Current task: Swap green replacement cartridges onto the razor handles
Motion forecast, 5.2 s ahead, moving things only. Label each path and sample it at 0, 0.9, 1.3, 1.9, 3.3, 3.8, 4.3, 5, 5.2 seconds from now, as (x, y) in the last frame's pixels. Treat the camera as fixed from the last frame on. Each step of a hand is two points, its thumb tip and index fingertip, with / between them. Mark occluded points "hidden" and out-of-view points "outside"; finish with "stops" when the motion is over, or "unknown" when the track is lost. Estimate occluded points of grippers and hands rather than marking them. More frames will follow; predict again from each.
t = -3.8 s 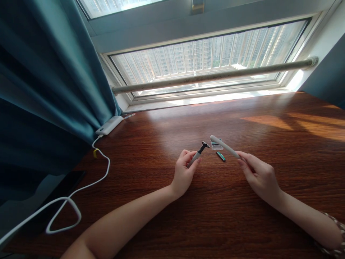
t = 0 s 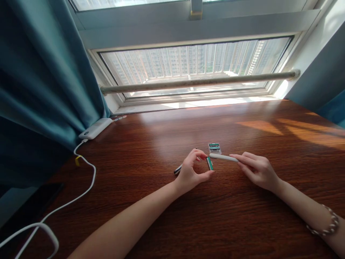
white toothbrush: (228, 158) (229, 161) (229, 164) (232, 153) (225, 160) (227, 157) (228, 159) (225, 163) (224, 165)
left hand: (213, 171)/(208, 159) (213, 172)/(209, 159) (213, 172)/(210, 159) (205, 159)/(209, 157) (211, 168)/(206, 156) (212, 170)/(207, 154) stops

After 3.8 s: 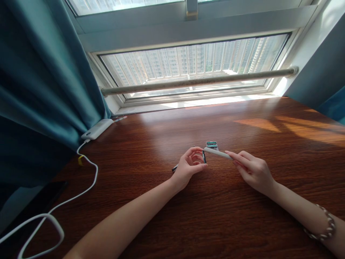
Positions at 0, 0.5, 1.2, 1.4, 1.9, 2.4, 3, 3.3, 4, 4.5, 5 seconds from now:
white toothbrush: (223, 155) (223, 156) (221, 161) (220, 162) (221, 158) (224, 155) (222, 157) (222, 155) (223, 156) (224, 154) (222, 159)
left hand: (207, 167)/(203, 151) (208, 168)/(204, 152) (206, 167)/(205, 153) (208, 168)/(206, 156) (209, 170)/(207, 156) (204, 164)/(205, 151) (201, 157)/(204, 149) (198, 156)/(203, 149) (198, 156)/(204, 151) (199, 159)/(204, 153) (196, 156)/(205, 153)

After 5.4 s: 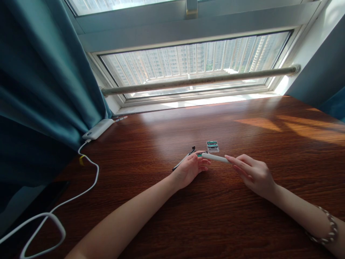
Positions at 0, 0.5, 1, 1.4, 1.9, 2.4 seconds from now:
white toothbrush: (221, 159) (222, 157) (222, 158) (221, 160) (229, 158) (225, 164)
green razor cartridge: (201, 155) (204, 157) (205, 158) (205, 160) (214, 168) (219, 175)
left hand: (197, 155)/(206, 154) (199, 157)/(207, 156) (201, 159)/(208, 158) (203, 161)/(209, 159) (217, 179)/(213, 163) (222, 186)/(221, 169)
right hand: (238, 167)/(228, 157) (238, 167)/(229, 156) (238, 168)/(228, 156) (238, 169)/(227, 158) (224, 177)/(220, 165) (221, 186)/(216, 170)

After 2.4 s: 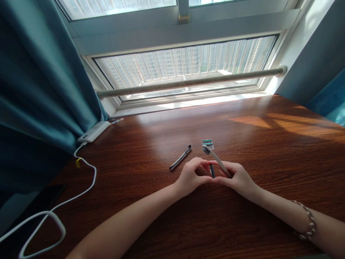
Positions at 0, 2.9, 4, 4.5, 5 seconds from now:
white toothbrush: (218, 160) (229, 155) (222, 159) (217, 162) (216, 158)
green razor cartridge: (212, 170) (217, 165) (214, 170) (198, 153) (200, 159)
right hand: (214, 180)/(210, 166) (221, 171)/(216, 159) (215, 176)/(211, 163) (232, 170)/(221, 157) (230, 167)/(221, 155)

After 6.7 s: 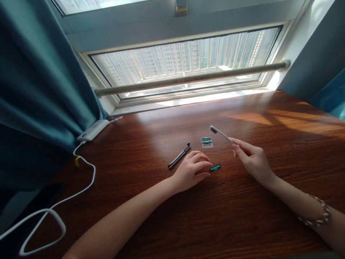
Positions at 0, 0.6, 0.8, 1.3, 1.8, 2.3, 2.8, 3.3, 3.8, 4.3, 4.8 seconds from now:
white toothbrush: (227, 137) (229, 136) (228, 136) (224, 139) (215, 156) (217, 152) (217, 151) (218, 155) (217, 158) stops
green razor cartridge: (215, 168) (215, 168) (215, 169) (199, 149) (196, 155) stops
left hand: (211, 176)/(216, 167) (213, 176)/(222, 165) (212, 177)/(223, 166) (204, 158)/(200, 145) (201, 164)/(194, 148) (203, 170)/(197, 151) (204, 172)/(198, 152) (204, 172)/(199, 152) (201, 164)/(199, 149) (204, 171)/(199, 153) (203, 166)/(200, 150)
right hand: (234, 148)/(229, 139) (235, 142)/(228, 138) (234, 143)/(227, 139) (233, 149)/(227, 141) (229, 162)/(220, 153) (230, 159)/(221, 149) (230, 159)/(222, 149) (231, 161)/(222, 151) stops

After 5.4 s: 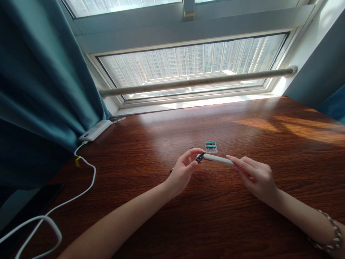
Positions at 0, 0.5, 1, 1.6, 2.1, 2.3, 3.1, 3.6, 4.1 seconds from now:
white toothbrush: (223, 160) (221, 161) (222, 158) (220, 157) (235, 145) (235, 144) (234, 147) stops
left hand: (198, 163)/(204, 153) (203, 166)/(207, 157) (197, 155)/(204, 155) (198, 157)/(203, 153) (198, 155)/(204, 151) (199, 156)/(204, 151) (203, 160)/(204, 152) (203, 161)/(205, 152) (204, 163)/(205, 152)
right hand: (237, 169)/(228, 157) (235, 168)/(227, 157) (236, 168)/(228, 156) (234, 168)/(226, 156) (240, 153)/(236, 141) (241, 152)/(236, 144) (241, 154)/(236, 148) stops

